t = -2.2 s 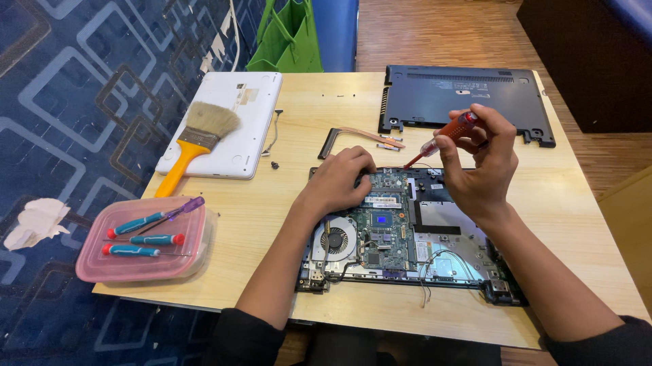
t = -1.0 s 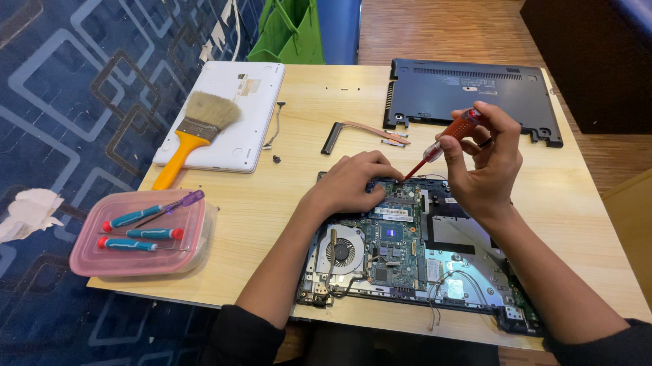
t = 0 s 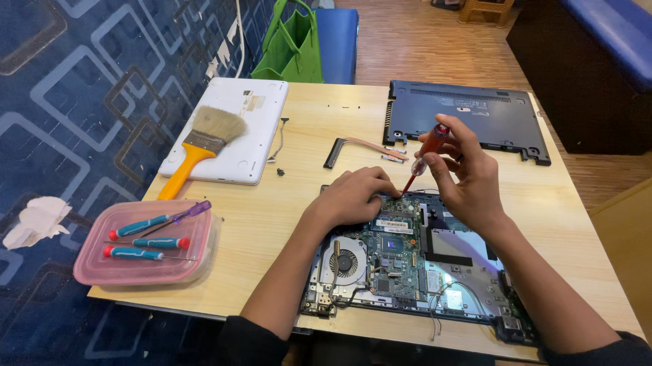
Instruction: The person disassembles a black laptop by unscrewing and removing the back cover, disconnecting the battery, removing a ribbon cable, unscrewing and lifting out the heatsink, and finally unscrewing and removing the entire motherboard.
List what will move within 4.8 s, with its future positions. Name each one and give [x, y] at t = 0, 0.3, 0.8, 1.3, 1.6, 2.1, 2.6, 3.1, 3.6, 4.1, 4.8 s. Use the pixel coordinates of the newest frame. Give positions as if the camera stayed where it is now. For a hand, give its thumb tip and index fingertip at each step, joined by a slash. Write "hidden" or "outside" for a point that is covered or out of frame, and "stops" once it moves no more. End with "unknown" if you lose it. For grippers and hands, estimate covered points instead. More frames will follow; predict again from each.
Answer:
red tester screwdriver: [425, 156] [414, 152] [419, 152] [416, 156] [408, 159] [411, 163] [423, 151] [418, 150] [416, 155] [414, 157] [419, 149]
left hand: [377, 199]/[395, 197] [372, 192]/[390, 181] [439, 150]/[436, 123] [426, 145]/[431, 131] [433, 143]/[429, 141] [413, 138]/[435, 136] [435, 146]/[439, 118] [436, 141]/[438, 128] [430, 140]/[436, 129] [437, 143]/[440, 133] [426, 144]/[436, 136]
right hand: [427, 157]/[442, 118] [402, 155]/[424, 117] [401, 156]/[436, 123] [411, 164]/[405, 143] [401, 169]/[412, 155] [408, 171]/[408, 146] [409, 164]/[424, 166] [412, 167]/[410, 160] [408, 164]/[420, 154] [405, 159]/[411, 158] [411, 167]/[407, 160]

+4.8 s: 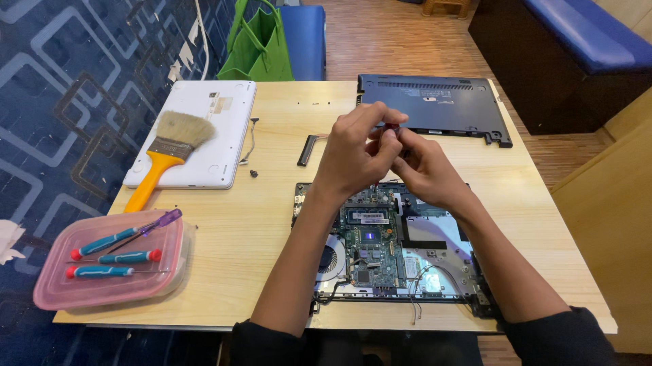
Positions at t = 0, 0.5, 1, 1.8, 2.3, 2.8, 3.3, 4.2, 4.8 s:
red tester screwdriver: [388, 139] [400, 150] [384, 146] [383, 146] [383, 141] [386, 138] [388, 139] [387, 138] [388, 147]
left hand: [394, 134]/[403, 125] [419, 136]/[424, 128] [395, 132]/[401, 124] [400, 130]/[396, 120] [388, 137]/[405, 123] [358, 122]/[369, 108] [380, 180]/[384, 177] [382, 178]/[383, 177] [375, 183]/[382, 181]
right hand: [382, 158]/[377, 151] [385, 147]/[400, 156] [382, 154]/[376, 142] [368, 159]/[382, 140] [383, 149]/[363, 104] [383, 138]/[373, 101] [386, 136]/[379, 102] [385, 143]/[381, 108] [379, 156]/[385, 126]

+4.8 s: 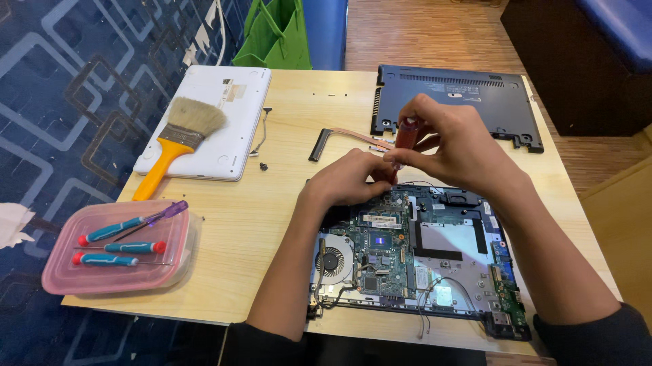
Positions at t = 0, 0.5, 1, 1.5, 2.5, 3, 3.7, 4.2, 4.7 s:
red tester screwdriver: [402, 148] [407, 147] [401, 149] [402, 150] [413, 140] [400, 144] [405, 144] [405, 140] [410, 146]
left hand: [387, 186]/[394, 184] [407, 184]/[408, 161] [398, 167]/[398, 156] [394, 160]/[414, 152] [411, 158]/[411, 140] [397, 160]/[402, 150] [412, 161]/[406, 144] [407, 156]/[404, 144] [403, 163]/[415, 149]
right hand: [392, 159]/[401, 127] [390, 156]/[406, 129] [389, 141]/[417, 134] [417, 131]/[401, 115] [402, 125]/[433, 123] [408, 138]/[389, 116] [395, 142]/[419, 129] [403, 135]/[408, 115] [417, 140]/[422, 125]

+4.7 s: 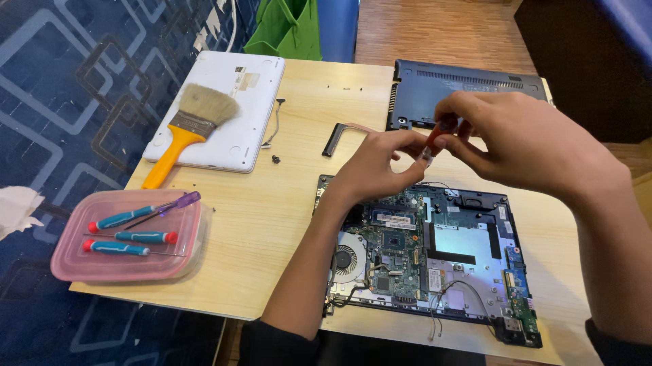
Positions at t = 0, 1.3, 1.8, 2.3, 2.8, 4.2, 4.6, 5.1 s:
red tester screwdriver: [432, 147] [312, 187] [282, 203] [271, 211] [260, 218] stops
teal precision screwdriver with red cap: [142, 237] [142, 237] [141, 235] [179, 215] [464, 182] [429, 164] [406, 172] [411, 174]
left hand: [423, 164]/[435, 150] [296, 201]/[289, 195] [242, 230]/[229, 215] [261, 242]/[255, 224] [355, 180]/[361, 171] [403, 185]/[409, 184] [393, 174]/[401, 168] [375, 156]/[383, 153]
right hand: [441, 142]/[445, 126] [363, 148]/[368, 131] [161, 249]/[160, 229] [211, 218]/[199, 200] [453, 191]/[472, 179] [421, 170]/[432, 163] [409, 166]/[415, 165] [410, 169]/[435, 165]

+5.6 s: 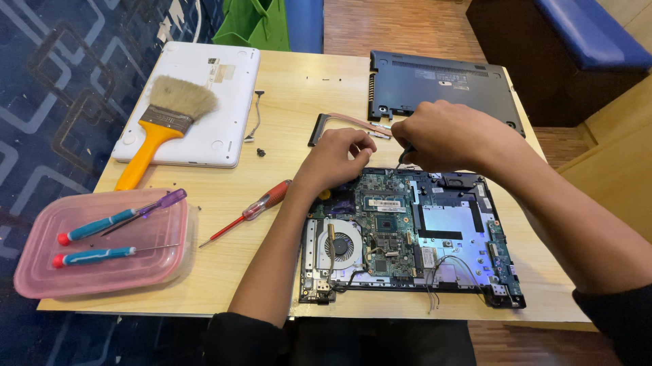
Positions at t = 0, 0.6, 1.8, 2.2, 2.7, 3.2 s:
left hand: [369, 153]/[373, 151] [377, 162]/[380, 159] [373, 151]/[383, 147] [350, 133]/[365, 131] [398, 176]/[402, 167] [389, 167]/[391, 163]
right hand: [407, 158]/[414, 149] [406, 154]/[418, 151] [405, 159]/[422, 161] [398, 159]/[425, 155] [408, 158]/[433, 157] [416, 160]/[419, 162]

